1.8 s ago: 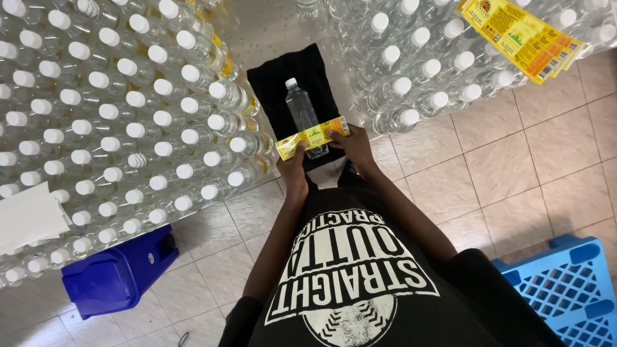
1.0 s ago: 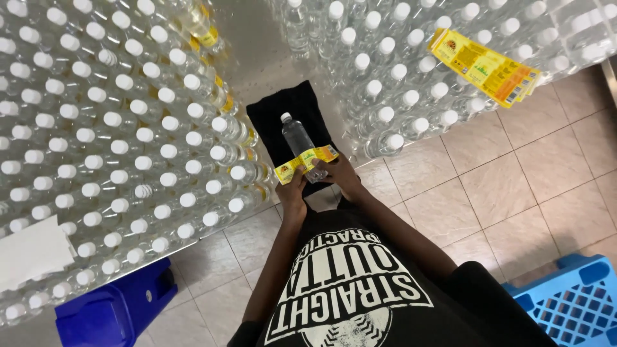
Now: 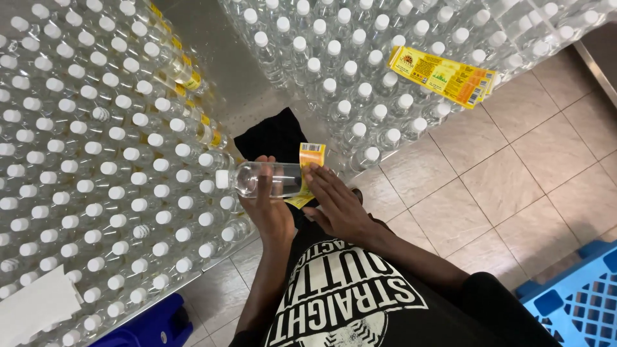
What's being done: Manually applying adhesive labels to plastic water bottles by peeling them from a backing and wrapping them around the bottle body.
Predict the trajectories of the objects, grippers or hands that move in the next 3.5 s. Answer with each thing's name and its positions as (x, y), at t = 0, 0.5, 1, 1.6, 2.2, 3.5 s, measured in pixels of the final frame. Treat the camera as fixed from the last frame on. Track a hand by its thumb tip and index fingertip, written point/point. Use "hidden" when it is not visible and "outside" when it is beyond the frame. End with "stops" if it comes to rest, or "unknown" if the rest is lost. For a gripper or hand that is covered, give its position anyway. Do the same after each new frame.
clear water bottle with white cap: (270, 180) (282, 187) (317, 188) (371, 166) (358, 211) (190, 87)
yellow adhesive label: (308, 173) (322, 193) (322, 176) (322, 154) (324, 196) (205, 97)
left hand: (264, 169)/(246, 164) (293, 180)/(268, 164) (348, 199)/(324, 162) (341, 183)/(328, 165) (333, 189)/(318, 174) (260, 247)/(244, 216)
right hand: (301, 208)/(304, 173) (311, 207)/(305, 165) (325, 206)/(323, 166) (346, 176)/(381, 143) (348, 237)/(346, 197) (226, 84)/(213, 59)

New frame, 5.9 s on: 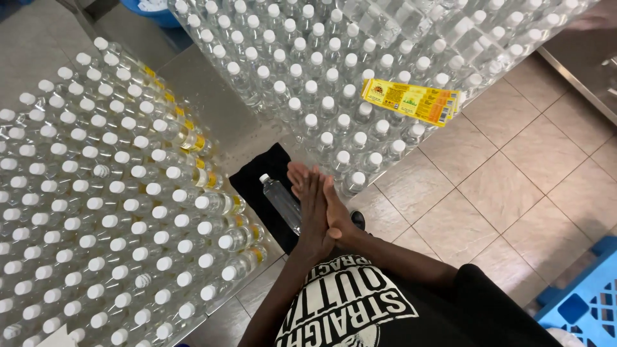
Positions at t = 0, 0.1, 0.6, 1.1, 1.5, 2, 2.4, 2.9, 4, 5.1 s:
yellow adhesive label: (409, 99) (409, 99) (409, 99) (409, 99) (417, 101) (352, 156) (324, 181) (328, 196) (333, 222) (309, 212)
left hand: (334, 233)/(320, 176) (346, 232)/(324, 172) (293, 193)/(298, 174) (305, 209)/(309, 197) (307, 213)/(312, 204) (318, 195)/(308, 174) (315, 184)/(306, 171) (318, 191)/(320, 183) (333, 207)/(321, 183) (281, 205)/(296, 193)
right hand: (326, 183)/(285, 173) (335, 180)/(294, 175) (370, 160)/(352, 154) (402, 118)/(394, 109) (406, 111)/(402, 110) (363, 156)/(365, 146) (347, 177)/(345, 164) (325, 195)/(324, 181) (343, 199)/(340, 200) (330, 201)/(325, 198)

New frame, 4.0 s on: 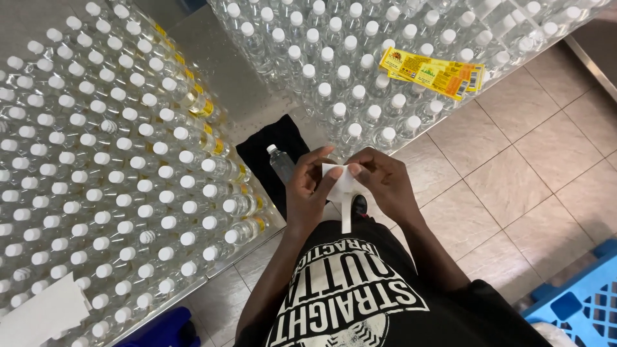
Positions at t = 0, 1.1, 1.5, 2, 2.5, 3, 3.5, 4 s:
yellow adhesive label: (340, 181) (317, 173) (313, 150) (309, 151) (315, 148) (295, 150) (303, 146) (301, 173)
white backing strip: hidden (304, 168) (237, 176) (73, 290) (53, 306) stops
left hand: (340, 171)/(330, 147) (288, 167)/(303, 157) (186, 196)/(195, 178) (18, 326)/(10, 310) unknown
right hand: (352, 164)/(348, 166) (338, 166)/(332, 164) (374, 145)/(366, 144) (349, 138)/(344, 117) (357, 141)/(350, 137) (329, 149)/(322, 148) (311, 171)/(303, 163) (319, 168)/(321, 166)

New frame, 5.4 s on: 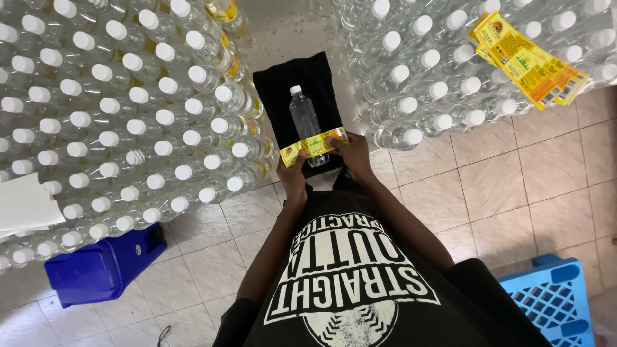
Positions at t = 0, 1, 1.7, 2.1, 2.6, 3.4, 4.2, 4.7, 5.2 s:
clear water bottle with white cap: (308, 125) (326, 116) (305, 130) (311, 138) (320, 145) (429, 127) (382, 191) (340, 92) (234, 15)
yellow adhesive label: (313, 146) (342, 143) (344, 133) (341, 157) (346, 164) (370, 100) (353, 145) (319, 96) (241, 38)
left hand: (305, 149)/(296, 150) (299, 139)/(272, 117) (316, 115)/(291, 105) (328, 128)/(299, 107) (336, 136)/(310, 111) (387, 167)/(384, 135) (373, 154)/(366, 136) (336, 185)/(310, 138) (298, 213)/(284, 173)
right hand: (326, 140)/(331, 135) (342, 161)/(363, 116) (328, 168)/(343, 134) (326, 160)/(339, 119) (356, 162)/(345, 137) (409, 135)/(443, 116) (368, 212)/(382, 190) (322, 110)/(352, 66) (224, 29)/outside

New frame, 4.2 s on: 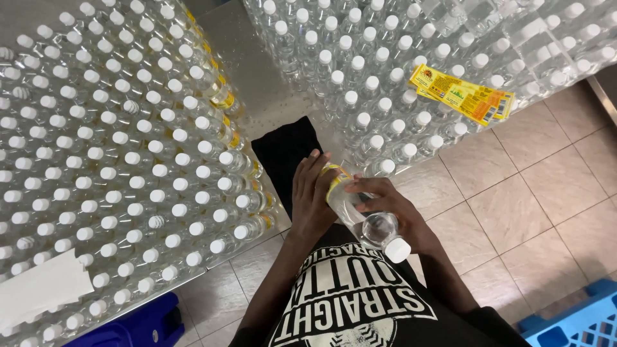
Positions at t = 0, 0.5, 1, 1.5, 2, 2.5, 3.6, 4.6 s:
clear water bottle with white cap: (361, 209) (316, 140) (232, 102) (228, 105) stops
yellow adhesive label: (335, 179) (305, 147) (241, 118) stops
clear water bottle with white cap: hidden hidden hidden hidden (282, 87) (306, 159) (301, 177) (309, 172)
left hand: (350, 182)/(338, 167) (328, 217)/(299, 180) (298, 248)/(282, 214) (292, 244)/(283, 213) (296, 243)/(295, 215) (304, 240)/(308, 218) (313, 193)/(286, 176) (333, 179)/(304, 155)
right hand: (352, 229)/(357, 206) (305, 156)/(322, 119) (226, 114)/(226, 82) (280, 42)/(274, 13) (266, 65)/(276, 48) (288, 134)/(299, 119) (340, 143)/(338, 134) (450, 107)/(459, 106)

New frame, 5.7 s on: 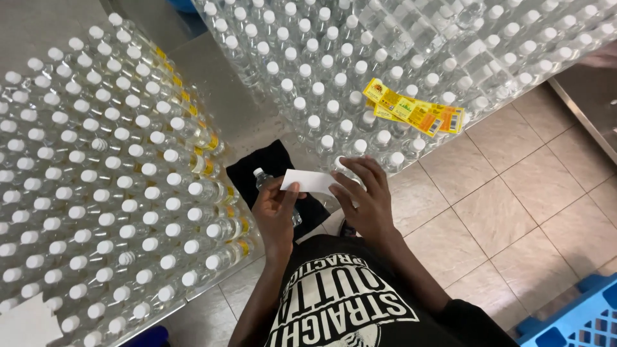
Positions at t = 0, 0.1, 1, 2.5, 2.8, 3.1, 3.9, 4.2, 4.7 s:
yellow adhesive label: (310, 182) (306, 183) (310, 195) (303, 206) (309, 183) (305, 194) (305, 179) (296, 165) (286, 183)
white backing strip: hidden hidden hidden hidden hidden hidden (117, 260) outside outside
left hand: (296, 184)/(289, 178) (295, 184)/(287, 178) (307, 193)/(311, 186) (309, 203)/(283, 175) (269, 205)/(279, 193) (305, 215)/(299, 182) (58, 291)/(72, 263) outside (23, 318)/(16, 307)
right hand: (331, 184)/(333, 171) (324, 187)/(328, 173) (312, 192)/(311, 182) (318, 197)/(319, 191) (335, 177)/(331, 179) (299, 208)/(299, 200) (340, 170)/(344, 176) (319, 165)/(324, 173) (308, 185)/(306, 180)

